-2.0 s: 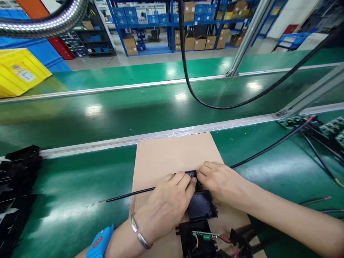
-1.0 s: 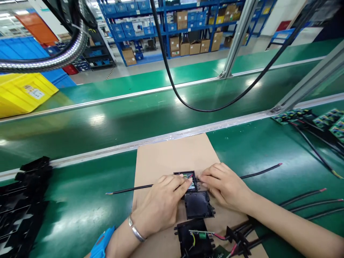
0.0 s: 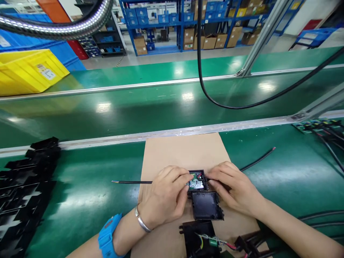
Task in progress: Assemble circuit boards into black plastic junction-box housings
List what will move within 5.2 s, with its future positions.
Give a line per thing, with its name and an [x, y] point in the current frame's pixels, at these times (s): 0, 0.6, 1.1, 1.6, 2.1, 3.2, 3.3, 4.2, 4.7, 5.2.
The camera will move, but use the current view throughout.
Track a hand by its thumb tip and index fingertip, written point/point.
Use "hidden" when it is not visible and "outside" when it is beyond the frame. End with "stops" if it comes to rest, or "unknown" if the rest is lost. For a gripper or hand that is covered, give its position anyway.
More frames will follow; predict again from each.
black housing with cabled circuit board: [196, 181] [191, 138] [116, 126] stops
black plastic housing: [206, 206] [206, 206] [206, 206] [205, 206] [203, 206] [195, 200] [195, 200] [208, 204] [211, 200] [207, 199]
green circuit board with cables: [212, 240] [212, 240] [209, 233] [201, 202] [201, 201] [195, 200] [194, 200] [206, 203] [211, 199] [207, 199]
left hand: [185, 190]/[195, 179] [171, 140]/[171, 141] outside/[216, 233] [201, 206]/[200, 212] [197, 220]/[199, 189] [181, 196]/[190, 196] [182, 193]/[190, 195] [182, 203]/[188, 194] [199, 215]/[204, 209] [195, 215]/[202, 213]
right hand: [214, 182]/[207, 178] [216, 134]/[212, 135] [242, 245]/[240, 253] [218, 209]/[212, 209] [212, 200]/[210, 198] [202, 198]/[200, 200] [202, 198]/[200, 201] [217, 202]/[205, 198] [225, 207]/[213, 200] [231, 195]/[223, 197]

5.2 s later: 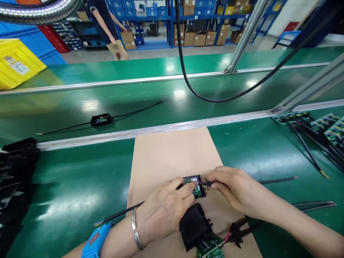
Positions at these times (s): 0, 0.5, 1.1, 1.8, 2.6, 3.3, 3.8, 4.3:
black plastic housing: [193, 187] [190, 184] [205, 179] [234, 196] [178, 109] [150, 120] stops
green circuit board with cables: [193, 187] [189, 182] [204, 176] [234, 196] [178, 109] [150, 120] stops
green circuit board with cables: [210, 247] [210, 247] [210, 247] [210, 247] [210, 247] [206, 219] [199, 211] [186, 217]
left hand: [184, 204]/[190, 202] [187, 202]/[195, 196] [186, 204]/[201, 185] [177, 196]/[191, 177] [154, 123]/[153, 114] outside/[199, 233] [203, 247]/[190, 255] [188, 249]/outside
right hand: [216, 183]/[209, 185] [217, 188]/[208, 192] [211, 189]/[205, 185] [215, 186]/[206, 180] [209, 116]/[203, 112] [228, 223]/[235, 234] [217, 202]/[220, 209] [205, 216]/[201, 222]

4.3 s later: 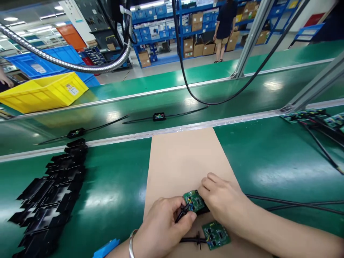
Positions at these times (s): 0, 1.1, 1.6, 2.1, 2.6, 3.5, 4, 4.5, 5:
black plastic housing: [198, 207] [193, 201] [194, 200] [195, 192] [199, 199] [202, 197] stops
green circuit board with cables: [193, 201] [192, 202] [193, 201] [192, 193] [199, 199] [203, 198] stops
left hand: [192, 215]/[184, 224] [183, 210]/[187, 198] [179, 200]/[185, 199] [181, 209]/[185, 208] [185, 211]/[192, 201] [196, 214]/[203, 207] [192, 215]/[200, 210] [199, 214]/[201, 211] [202, 214]/[201, 209]
right hand: [207, 196]/[204, 200] [201, 199]/[198, 201] [201, 198]/[200, 200] [196, 223]/[195, 217] [209, 202]/[204, 197] [229, 199]/[227, 204] [221, 190]/[226, 197] [221, 195]/[224, 200] [221, 194]/[215, 196]

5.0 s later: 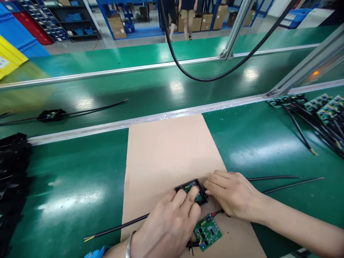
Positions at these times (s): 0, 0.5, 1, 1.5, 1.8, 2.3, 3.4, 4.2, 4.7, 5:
black plastic housing: [192, 193] [192, 192] [191, 190] [187, 192] [181, 196] [184, 191] [180, 195] [186, 188] [188, 188] [185, 184]
green circuit board with cables: [192, 192] [193, 191] [190, 187] [187, 192] [176, 191] [185, 191] [179, 193] [186, 188] [191, 188] [185, 184]
left hand: [192, 218]/[191, 209] [188, 217]/[196, 201] [191, 220]/[204, 198] [168, 210]/[172, 203] [171, 203]/[176, 201] [172, 202]/[177, 200] [173, 200]/[182, 192] [179, 209]/[189, 194] [186, 212]/[198, 187] [146, 196]/[148, 195]
right hand: [212, 189]/[205, 191] [214, 188]/[206, 191] [212, 188]/[205, 191] [211, 195]/[204, 191] [183, 207]/[182, 186] [188, 197]/[181, 179] [188, 200]/[188, 190] [219, 193]/[210, 188] [219, 186]/[208, 183] [233, 169]/[229, 170]

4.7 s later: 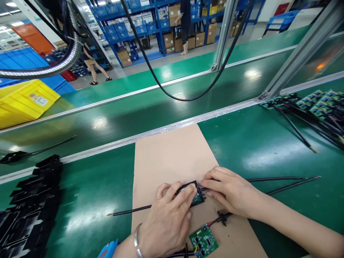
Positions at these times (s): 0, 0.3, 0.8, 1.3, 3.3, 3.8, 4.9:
black plastic housing: [191, 194] [186, 192] [103, 131] stops
green circuit board with cables: [195, 195] [186, 192] [103, 131] stops
green circuit board with cables: [204, 241] [204, 241] [204, 241] [204, 241] [204, 241] [204, 241] [192, 218]
black plastic housing: hidden hidden hidden outside [129, 177] [173, 157] [170, 157]
black plastic housing: hidden hidden hidden hidden [160, 188] [175, 174] [175, 174]
black plastic housing: hidden hidden hidden hidden [190, 194] [187, 226] [186, 220]
left hand: [185, 214]/[194, 190] [150, 201]/[152, 200] [141, 144]/[139, 134] outside [121, 184]/[123, 180] [172, 170]/[173, 161] [183, 237]/[180, 229]
right hand: [215, 189]/[205, 186] [226, 172]/[223, 173] [191, 110]/[190, 103] unknown

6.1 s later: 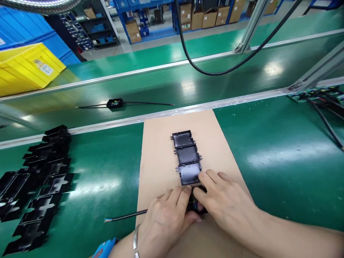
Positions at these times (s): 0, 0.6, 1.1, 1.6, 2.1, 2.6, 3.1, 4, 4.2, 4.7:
green circuit board with cables: [195, 201] [195, 200] [188, 200] [189, 197] [206, 196] [207, 197] [204, 193] [199, 190] [198, 189] [203, 196]
black plastic housing: [196, 200] [197, 201] [191, 200] [192, 200] [209, 199] [208, 198] [206, 194] [206, 194] [207, 192] [208, 197]
left hand: [197, 217]/[192, 191] [189, 196]/[185, 215] [174, 205]/[178, 207] [181, 205]/[186, 201] [202, 222]/[211, 205] [201, 215]/[206, 204] [205, 208]/[213, 193] [201, 210]/[212, 192] [200, 205]/[211, 193] [195, 214]/[207, 204]
right hand: [204, 194]/[203, 198] [200, 197]/[207, 204] [198, 208]/[201, 211] [199, 210]/[195, 204] [234, 213]/[230, 200] [226, 196]/[230, 206] [226, 192]/[233, 202] [228, 197]/[224, 198] [224, 198]/[225, 200] [229, 191]/[221, 189]

